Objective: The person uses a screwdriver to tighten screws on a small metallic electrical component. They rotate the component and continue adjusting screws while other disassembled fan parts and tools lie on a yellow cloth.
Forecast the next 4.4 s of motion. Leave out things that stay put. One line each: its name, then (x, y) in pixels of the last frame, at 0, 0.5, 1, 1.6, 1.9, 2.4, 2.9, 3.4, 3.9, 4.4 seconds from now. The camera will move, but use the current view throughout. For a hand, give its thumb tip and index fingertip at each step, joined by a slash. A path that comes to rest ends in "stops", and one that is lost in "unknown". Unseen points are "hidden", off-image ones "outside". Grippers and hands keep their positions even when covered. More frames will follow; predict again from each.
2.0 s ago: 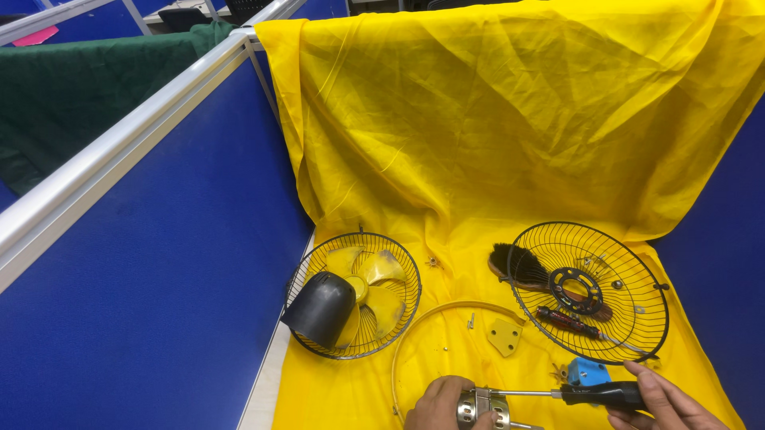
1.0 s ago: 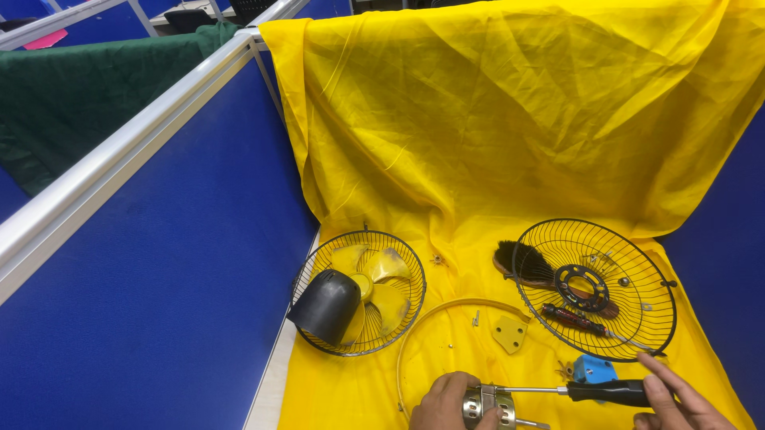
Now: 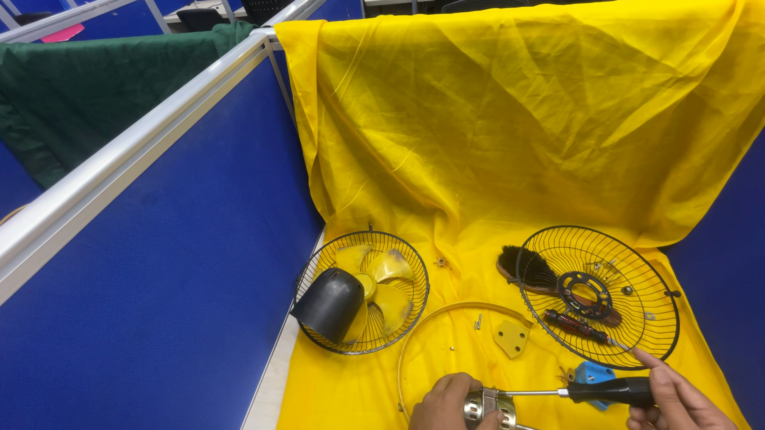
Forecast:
black-handled screwdriver: (582, 392) (582, 392) (583, 393) (583, 395) (584, 398) (589, 409) (607, 414) (611, 420) (601, 417) (618, 409)
right hand: (661, 383)/(648, 372) (667, 382)/(645, 366) (675, 386)/(654, 369) (663, 389)/(644, 361) (665, 396)/(648, 376) (671, 401)/(645, 393) (700, 402)/(659, 403) (705, 410)/(667, 412) (679, 412)/(657, 401) (704, 409)/(673, 402)

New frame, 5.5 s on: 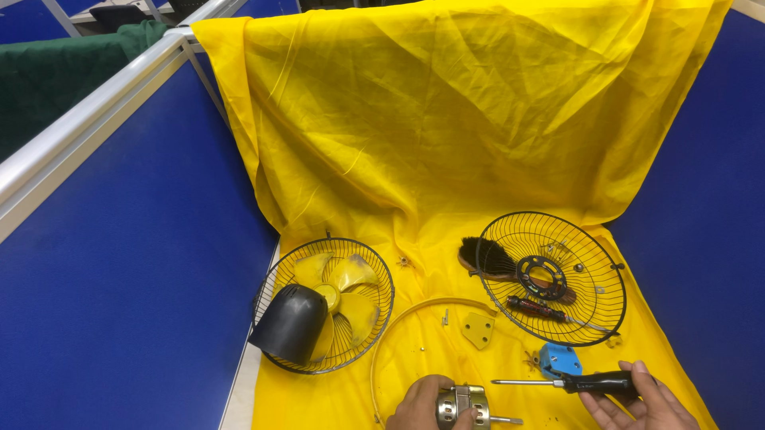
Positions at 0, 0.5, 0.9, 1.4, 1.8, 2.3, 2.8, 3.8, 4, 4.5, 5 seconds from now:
black-handled screwdriver: (575, 383) (565, 383) (557, 388) (551, 390) (549, 390) (549, 386) (550, 396) (548, 381) (547, 381) (548, 386) (567, 385)
right hand: (643, 367)/(622, 369) (632, 373)/(616, 371) (623, 378)/(608, 374) (613, 377)/(598, 374) (610, 375)/(596, 374) (622, 367)/(590, 355) (628, 379)/(600, 365) (619, 374)/(596, 352) (611, 368)/(604, 344) (617, 365)/(595, 363) (636, 369)/(617, 369)

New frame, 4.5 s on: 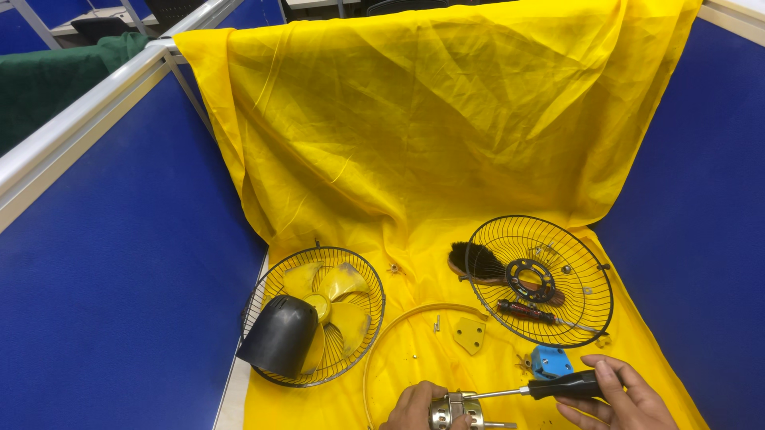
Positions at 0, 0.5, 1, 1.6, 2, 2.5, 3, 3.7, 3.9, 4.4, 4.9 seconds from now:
black-handled screwdriver: (541, 388) (561, 387) (554, 391) (543, 390) (543, 392) (544, 391) (544, 394) (542, 392) (539, 390) (541, 385) (540, 380)
right hand: (608, 364)/(587, 363) (626, 367)/(608, 367) (620, 374)/(606, 378) (607, 373)/(593, 376) (604, 374)/(592, 377) (606, 375)/(591, 378) (604, 381)/(592, 378) (601, 374)/(586, 378) (596, 379)/(579, 374) (607, 364)/(582, 355) (603, 356)/(580, 352)

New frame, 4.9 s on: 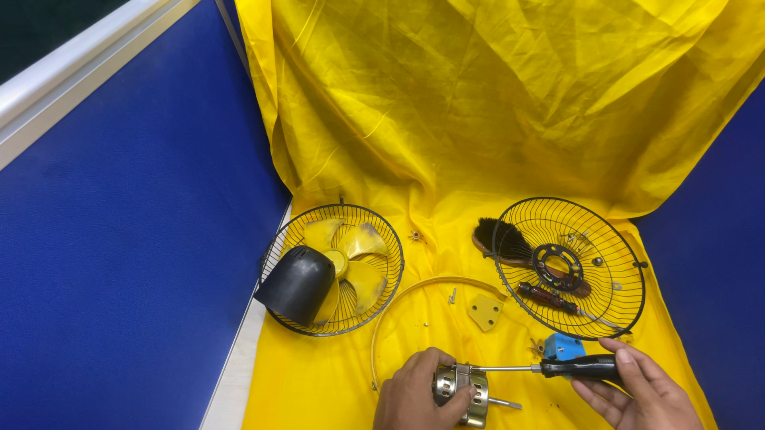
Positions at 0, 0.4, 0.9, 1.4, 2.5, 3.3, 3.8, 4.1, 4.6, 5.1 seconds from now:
black-handled screwdriver: (555, 368) (554, 365) (554, 359) (581, 359) (572, 391) (561, 384) (557, 374) (555, 373) (548, 373) (546, 374)
right hand: (629, 356)/(603, 348) (631, 352)/(601, 336) (633, 339)/(606, 327) (676, 344)/(637, 340) (630, 396)/(632, 388) (618, 389)/(616, 375) (616, 366)/(608, 351) (620, 362)/(598, 352) (617, 368)/(598, 357) (605, 358)/(587, 355)

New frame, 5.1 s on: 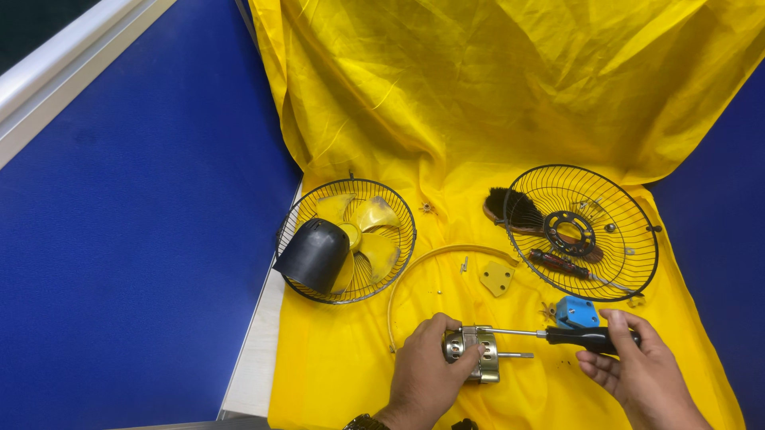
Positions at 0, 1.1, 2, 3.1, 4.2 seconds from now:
black-handled screwdriver: (559, 336) (560, 325) stops
right hand: (619, 319)/(601, 317) (633, 314)/(616, 298) (639, 303)/(617, 297) (628, 308)/(611, 300) (634, 301)/(615, 291)

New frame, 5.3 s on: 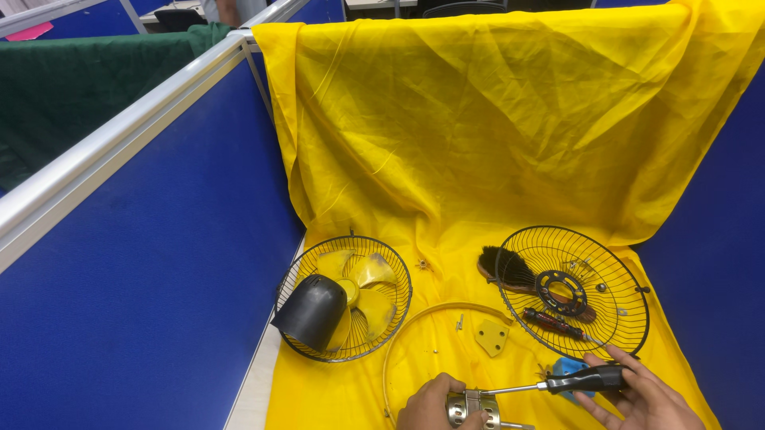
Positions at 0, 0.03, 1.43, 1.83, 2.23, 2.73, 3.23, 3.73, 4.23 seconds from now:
black-handled screwdriver: (559, 383) (559, 383) (561, 385) (558, 393) (556, 386) (555, 385) (559, 401) (576, 409) (577, 409)
metal fan motor with shaft: (472, 412) (472, 412) (473, 416) (470, 415) (469, 416) (467, 420) (471, 408) (467, 383) (461, 396)
left hand: (480, 418)/(458, 394) (480, 418)/(458, 394) (480, 423)/(460, 396) (479, 420)/(454, 397) (478, 417)/(453, 393) (478, 416)/(452, 397) outside/(448, 389) (475, 424)/(451, 340) (454, 384)/(422, 347)
right hand: (631, 368)/(606, 347) (629, 366)/(605, 348) (628, 366)/(607, 349) (627, 371)/(601, 365) (619, 366)/(599, 368) (608, 369)/(599, 361) (618, 393)/(604, 393) (643, 409)/(625, 406) (647, 413)/(628, 411)

